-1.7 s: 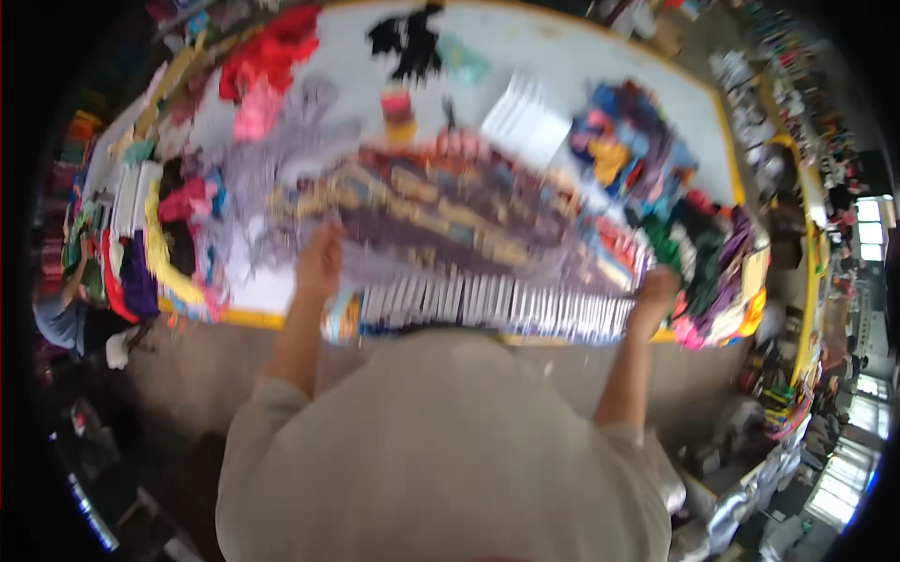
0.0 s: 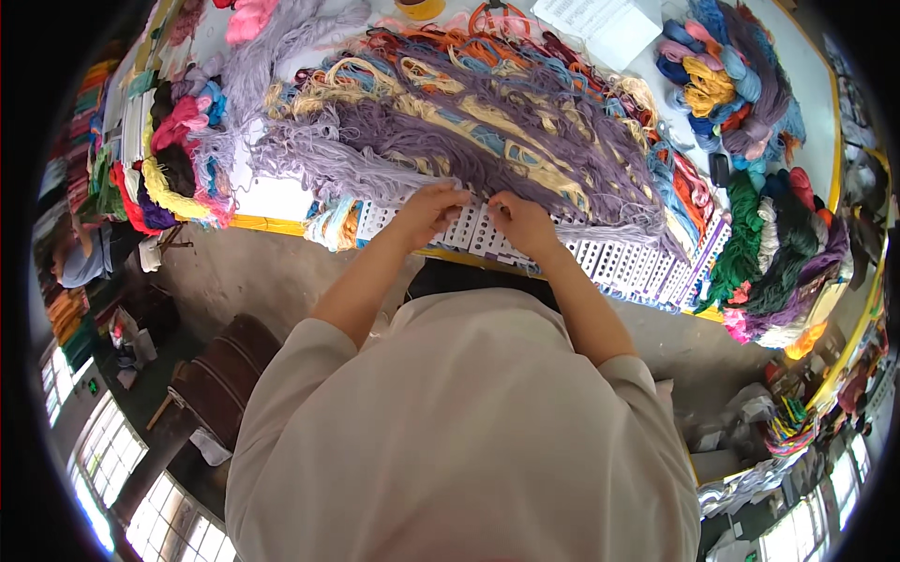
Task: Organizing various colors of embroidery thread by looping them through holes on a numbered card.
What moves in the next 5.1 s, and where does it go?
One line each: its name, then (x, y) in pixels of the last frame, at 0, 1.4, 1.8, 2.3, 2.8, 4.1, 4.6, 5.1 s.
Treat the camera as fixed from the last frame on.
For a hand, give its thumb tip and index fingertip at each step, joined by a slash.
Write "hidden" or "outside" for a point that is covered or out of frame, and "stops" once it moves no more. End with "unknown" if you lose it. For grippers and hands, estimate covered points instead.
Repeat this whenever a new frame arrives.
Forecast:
lavender thread bundle: (321, 38) (321, 38) (321, 38) (321, 38) (320, 37) (241, 353) (262, 354) (279, 328)
lavender thread strand: (485, 205) (465, 197) (394, 181) (418, 175) (426, 180) hidden hidden hidden
left hand: (462, 193)/(466, 202) (458, 206)/(447, 204) (330, 161)/(332, 169) (156, 154)/(157, 143) (323, 40)/(321, 22) (255, 340)/(223, 308) (278, 357)/(247, 335) (236, 331)/(227, 310)
right hand: (494, 211)/(496, 207) (497, 207)/(498, 203) (494, 207)/(494, 204) (511, 215)/(512, 211) (490, 257)/(502, 236) (266, 366)/(217, 364) (289, 350)/(259, 352) (314, 300)/(300, 270)

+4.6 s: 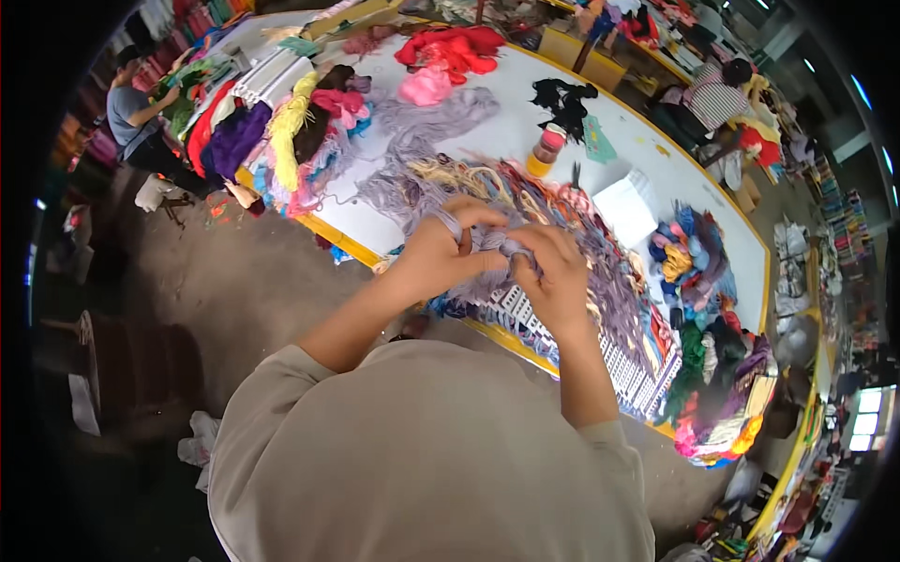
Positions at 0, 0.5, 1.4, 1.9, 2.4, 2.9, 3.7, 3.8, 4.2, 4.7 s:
lavender thread bundle: (488, 250) (495, 250) (492, 239) (560, 188) (455, 145) (488, 129) (460, 133) (474, 155) (459, 176) (446, 171)
left hand: (499, 260)/(503, 227) (491, 220)/(490, 207) (503, 219)/(515, 202) (455, 258)/(469, 251) outside (502, 61)/(521, 77) (477, 127)/(491, 118) (487, 154)/(505, 124) (456, 155)/(471, 155) (441, 127)/(467, 130)
right hand: (525, 255)/(519, 237) (538, 246)/(542, 227) (500, 251)/(502, 207) (651, 137)/(642, 147) (513, 252)/(524, 237) (502, 154)/(505, 135) (578, 165)/(580, 154) (504, 183)/(516, 170) (462, 198)/(457, 202) (470, 265)/(475, 261)

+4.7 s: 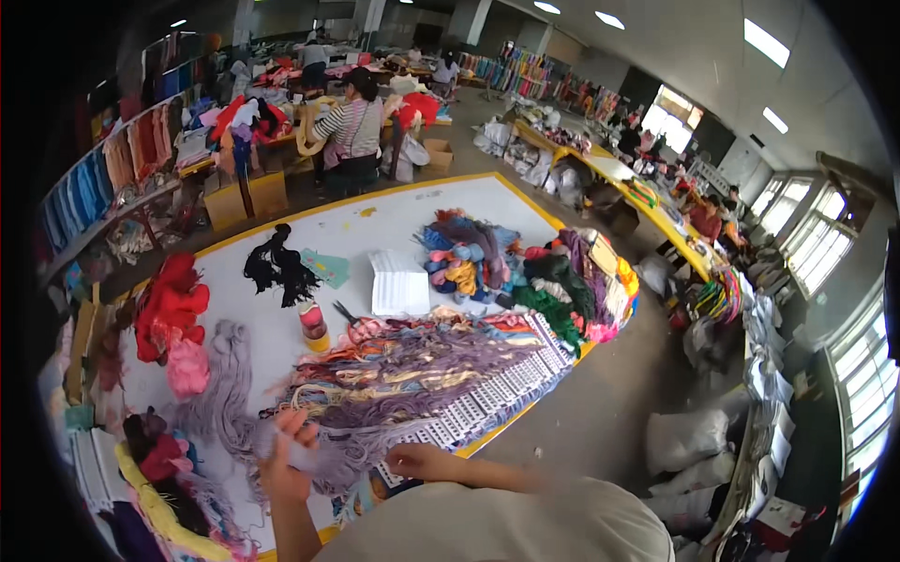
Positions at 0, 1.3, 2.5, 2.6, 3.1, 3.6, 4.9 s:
lavender thread bundle: (316, 457) (372, 376) (352, 372) (355, 372) (355, 375) (354, 372) (284, 420)
left hand: (273, 436)/(281, 409) (386, 358)/(390, 346) (364, 354)/(373, 343) (370, 354)/(376, 343) (358, 359)/(370, 355) (371, 360)/(372, 349) (209, 425)/(221, 427)
right hand: (394, 470)/(389, 463) (396, 365)/(395, 365) (384, 350)/(381, 349) (380, 360)/(378, 360) (386, 348)/(383, 348) (382, 356)/(376, 354) (471, 315)/(473, 324)

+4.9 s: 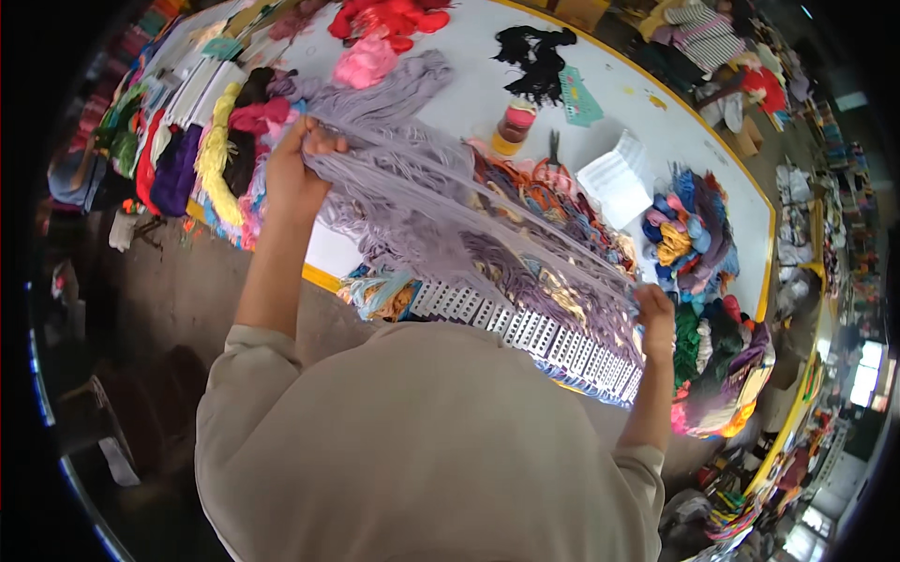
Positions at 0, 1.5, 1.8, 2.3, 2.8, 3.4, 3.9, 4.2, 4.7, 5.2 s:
lavender thread bundle: (380, 176) (447, 256) (455, 277) (462, 278) (460, 274) (459, 282) (443, 248) (466, 265) (459, 264) (512, 242)
lavender thread strand: (541, 232) (656, 375) (590, 343) (542, 325) (515, 312) (523, 325) (507, 294) (523, 313) hidden hidden
left hand: (301, 121)/(309, 130) (448, 225)/(457, 227) (519, 318)/(509, 328) (516, 316)/(506, 329) (498, 297)/(489, 310) (519, 330)/(511, 342) (424, 206)/(433, 211) (522, 306)/(517, 309) (486, 292)/(477, 296) (532, 241)/(546, 242)
right hand: (644, 288)/(636, 295) (715, 397)/(709, 394) (554, 323)/(553, 318) (529, 317)/(529, 314) (530, 320)/(531, 318) (528, 321)/(529, 317) (532, 321)/(532, 320) (528, 322)/(532, 321) (531, 318)/(531, 317) (551, 283)/(551, 279)

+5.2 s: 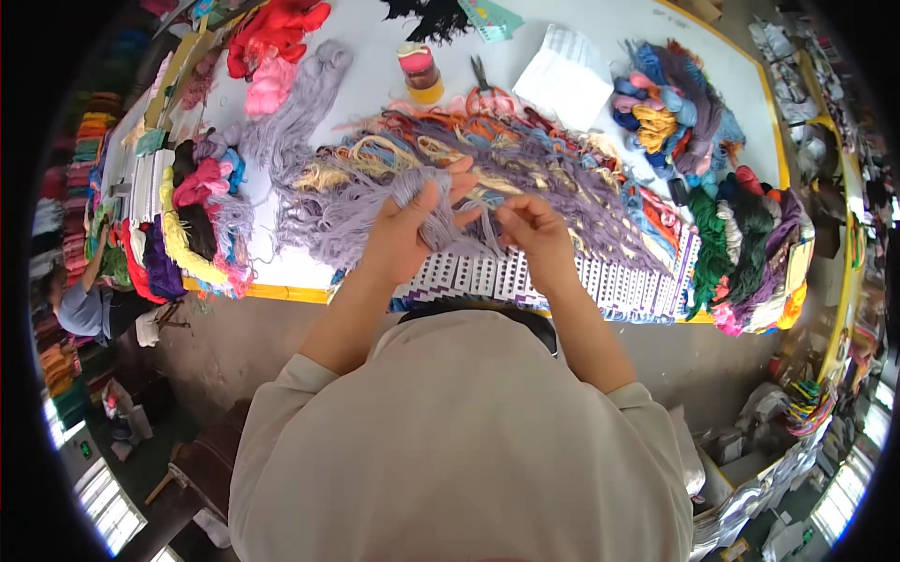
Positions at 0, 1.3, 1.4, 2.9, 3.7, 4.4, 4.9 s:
lavender thread bundle: (415, 194) (443, 211) (442, 211) (441, 214) (413, 213) (344, 189) (345, 179)
lavender thread strand: hidden hidden hidden hidden (472, 204) (509, 204) (561, 204)
left hand: (433, 184)/(460, 177) (474, 214)/(494, 201) (474, 214)/(493, 200) (483, 217)/(497, 200) (438, 211)/(452, 213) (267, 154)/(270, 159) (278, 140)/(282, 143)
right hand: (500, 217)/(499, 212) (492, 224)/(492, 220) (493, 224)/(493, 220) (493, 209)/(491, 209) (505, 219)/(496, 227) (647, 238)/(643, 241) (724, 240)/(719, 248)

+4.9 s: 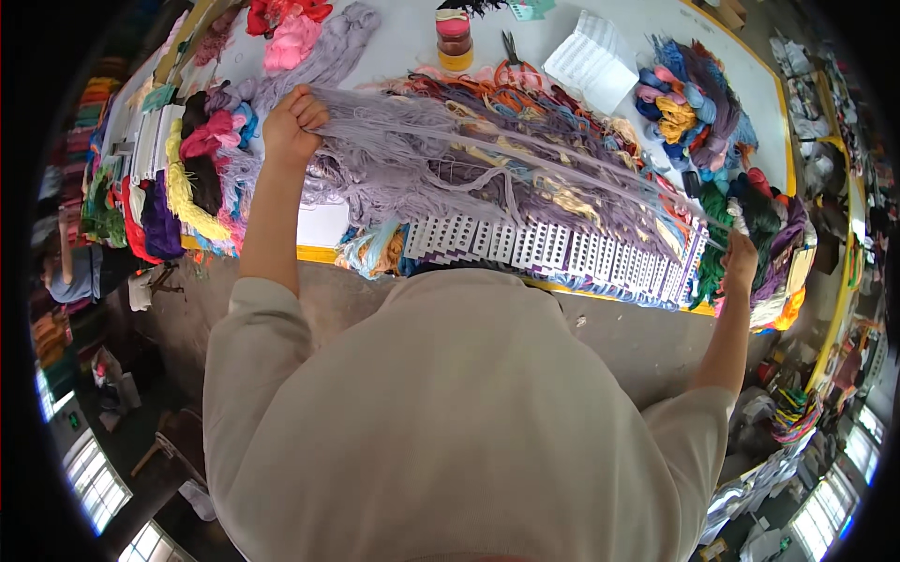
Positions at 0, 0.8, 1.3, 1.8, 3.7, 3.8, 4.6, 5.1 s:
lavender thread bundle: (368, 133) (442, 191) (449, 199) (455, 189) (469, 194) (469, 195) (431, 168) (456, 186)
lavender thread strand: (591, 176) (578, 250) (588, 233) (653, 244) (541, 232) (542, 234) (516, 219) hidden
left hand: (302, 88)/(306, 91) (504, 224)/(513, 217) (523, 231)/(519, 242) (522, 229)/(515, 233) (537, 232)/(546, 238) (539, 236)/(548, 242) (496, 195)/(497, 202) (504, 220)/(488, 218)
right hand: (734, 232)/(728, 239) (518, 246)/(519, 246) (641, 231)/(636, 234) (604, 236)/(601, 231) (544, 233)/(544, 229) (544, 233)/(544, 229) (552, 236)/(549, 227) (547, 228)/(545, 228)

